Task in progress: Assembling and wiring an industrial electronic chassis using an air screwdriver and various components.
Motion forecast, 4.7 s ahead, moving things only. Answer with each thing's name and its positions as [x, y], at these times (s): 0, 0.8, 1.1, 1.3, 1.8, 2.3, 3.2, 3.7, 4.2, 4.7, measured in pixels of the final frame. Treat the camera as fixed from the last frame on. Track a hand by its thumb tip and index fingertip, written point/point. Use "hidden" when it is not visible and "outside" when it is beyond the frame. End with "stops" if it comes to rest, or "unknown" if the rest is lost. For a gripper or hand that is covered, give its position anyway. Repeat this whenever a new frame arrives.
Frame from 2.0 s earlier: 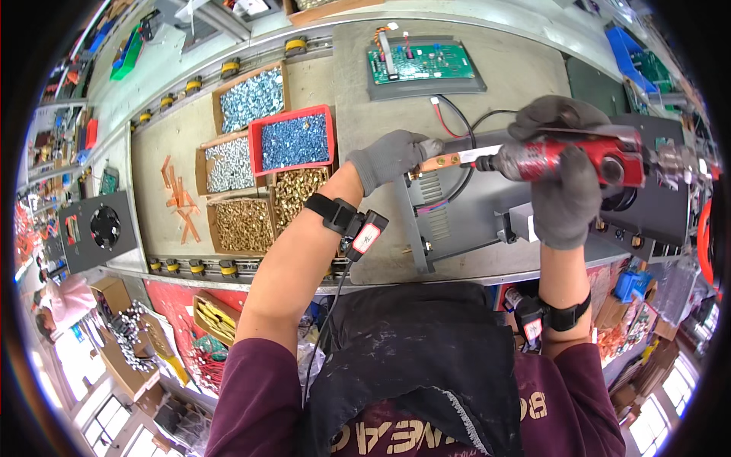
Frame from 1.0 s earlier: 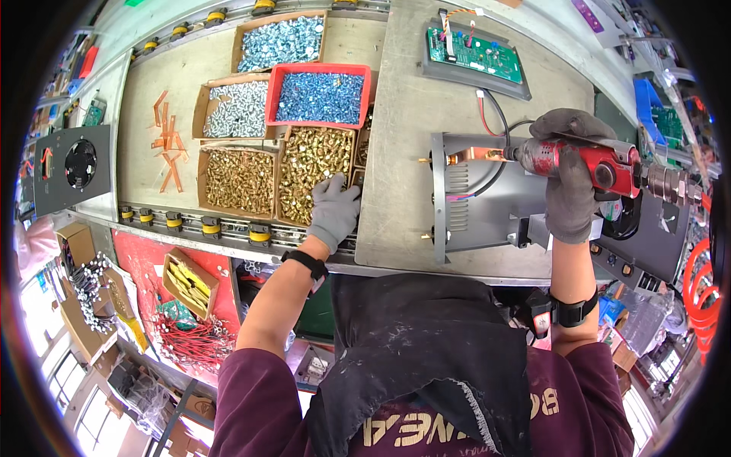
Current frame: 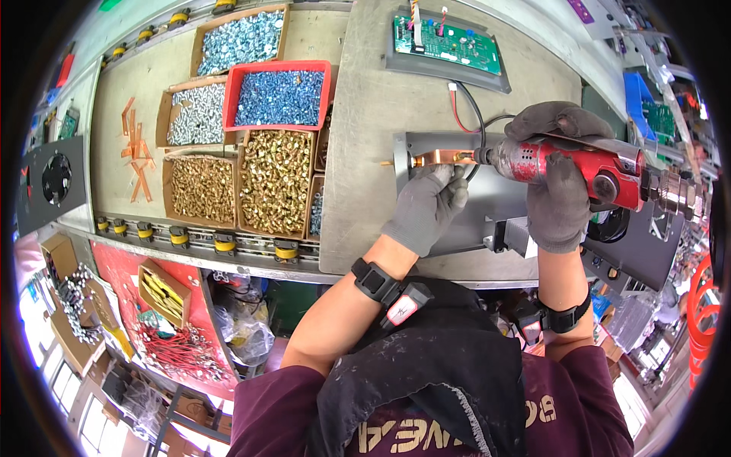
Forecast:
red pneumatic impact wrench: [571, 168] [566, 170] [562, 186] [569, 190] [562, 163] [556, 163] [579, 188] [580, 186] [573, 169] [571, 154]
left hand: [441, 169]/[453, 165] [454, 172]/[466, 173] [455, 171]/[466, 167] [453, 172]/[466, 168] [453, 170]/[464, 168] [453, 170]/[463, 167] [466, 155]/[466, 150] [441, 161]/[462, 153] [442, 158]/[465, 155] [435, 200]/[450, 199]
right hand: [556, 155]/[560, 118] [543, 156]/[551, 115] [516, 168]/[537, 127] [523, 171]/[540, 134] [526, 148]/[534, 116] [506, 148]/[519, 122] [555, 176]/[572, 136] [550, 169]/[568, 131] [531, 151]/[548, 132] [514, 137]/[529, 116]

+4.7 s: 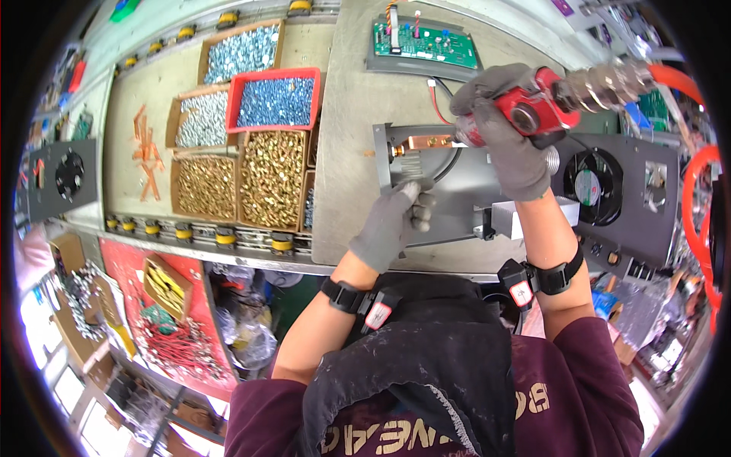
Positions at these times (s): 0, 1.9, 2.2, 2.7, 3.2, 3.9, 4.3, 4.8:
silver air wrench with long socket shaft: hidden hidden [547, 98] [529, 101] [521, 120] [524, 124] [522, 124] [522, 118]
dark gray metal chassis with fan: [491, 189] [513, 177] [503, 181] [491, 192] stops
left hand: [415, 184]/[431, 185] [428, 174]/[391, 128] [432, 158]/[392, 122] [427, 158]/[398, 130] [423, 156]/[397, 131] [423, 155]/[399, 134] [419, 159]/[400, 137] [428, 156]/[394, 126]

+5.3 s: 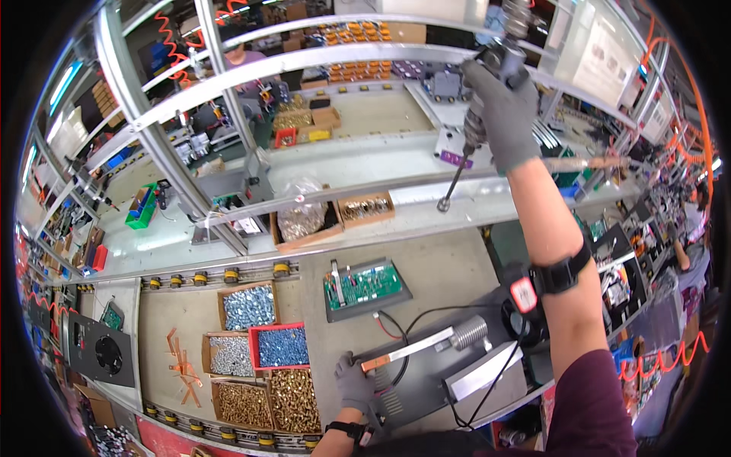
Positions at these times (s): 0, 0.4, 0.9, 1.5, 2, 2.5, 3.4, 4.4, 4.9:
silver air wrench with long socket shaft: [485, 103] [398, 87] [370, 107] [370, 107] [370, 107] hidden hidden hidden hidden
dark gray metal chassis with fan: [463, 360] [425, 367] [403, 378] [399, 395] [430, 386] [431, 414] [429, 356] stops
gray-beige work pallet board: [405, 320] [368, 330] [350, 337] [337, 352] stops
left hand: [371, 372]/[361, 361] [327, 375]/[319, 361] [304, 413]/[283, 407] [270, 370]/[258, 361] [390, 268]/[394, 259] [384, 411]/[382, 398] outside outside outside
right hand: [472, 67]/[478, 66] [385, 37]/[424, 25] [513, 290]/[475, 279] [553, 384]/[549, 377] outside outside/[511, 444] outside unknown

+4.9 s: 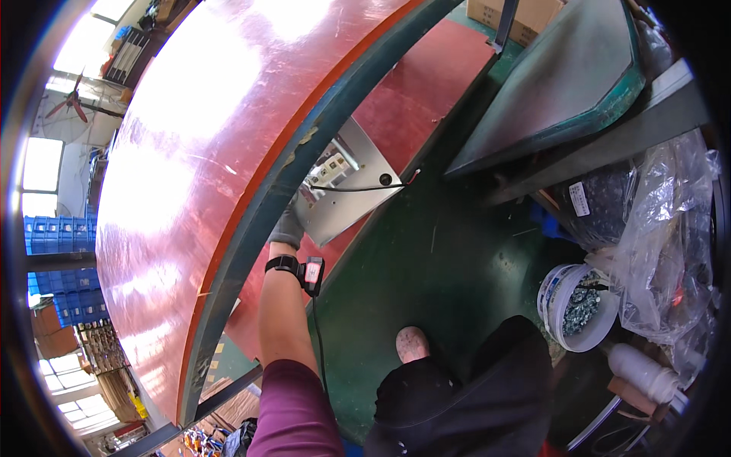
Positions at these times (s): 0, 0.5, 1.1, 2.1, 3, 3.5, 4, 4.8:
silver mounting plate with electronic modules: [340, 177] [377, 238] hidden hidden hidden hidden hidden hidden
left hand: [285, 188]/[291, 188] [344, 246]/[344, 232] unknown

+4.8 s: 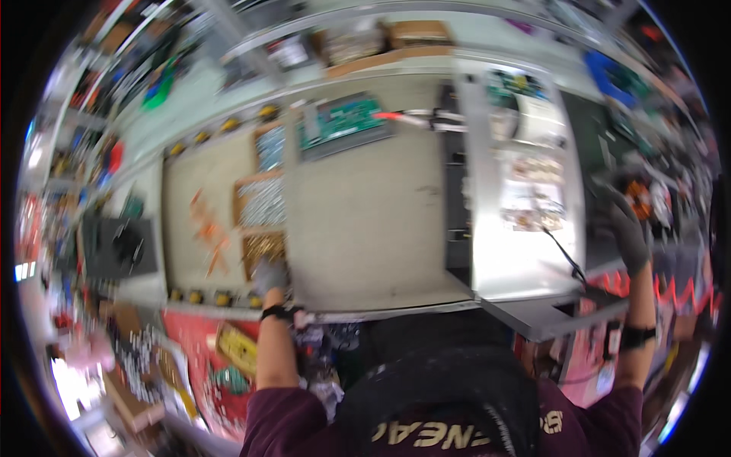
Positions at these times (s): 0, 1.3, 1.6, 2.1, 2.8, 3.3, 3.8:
dark gray metal chassis with fan: [543, 311] [543, 311] [543, 311] [543, 311] [543, 311] [550, 292] [548, 285]
red and black air screwdriver: hidden [582, 330] [505, 378] [466, 389] [475, 369] [477, 366] [484, 377]
small brass screw: hidden [423, 314] [434, 308] [426, 309] [460, 278] [458, 278] [453, 274]
left hand: [279, 262]/[265, 260] [450, 329]/[454, 326] [453, 325]/[462, 328] [449, 327]/[453, 328] [472, 270]/[465, 273] [479, 265]/[466, 277] [446, 298]/[451, 296]
right hand: [613, 206]/[604, 190] [580, 333]/[586, 317] [492, 391]/[508, 354] [457, 391]/[449, 374] [444, 384]/[468, 351] [452, 379]/[471, 348] [455, 397]/[489, 357]

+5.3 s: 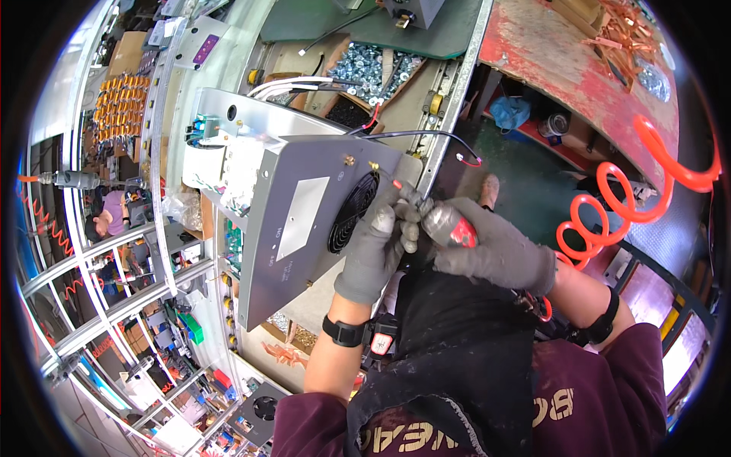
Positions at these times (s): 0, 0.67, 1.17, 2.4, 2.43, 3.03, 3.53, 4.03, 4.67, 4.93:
red and black air screwdriver: [450, 226] [465, 221] [447, 211] [553, 33] stops
black fan cable with white connector: [428, 133] [428, 133] [428, 133] [426, 131] [426, 130] [426, 137] [396, 67] [393, 66] [392, 71] [392, 72]
left hand: [386, 204]/[411, 189] [330, 154]/[336, 128] [337, 154]/[339, 134] [364, 156]/[381, 136] [365, 155]/[383, 135] [192, 131]/[182, 89] [338, 174]/[328, 147] [344, 169]/[336, 146] [346, 165]/[341, 144] [342, 162]/[340, 144]
right hand: [439, 266]/[440, 220] [453, 260]/[454, 208] [435, 249]/[440, 202] [511, 75]/[507, 55] [501, 95]/[499, 81] [464, 120]/[455, 124] [355, 151]/[350, 161] [355, 147]/[348, 164] [344, 155]/[341, 175] [343, 150]/[340, 170]

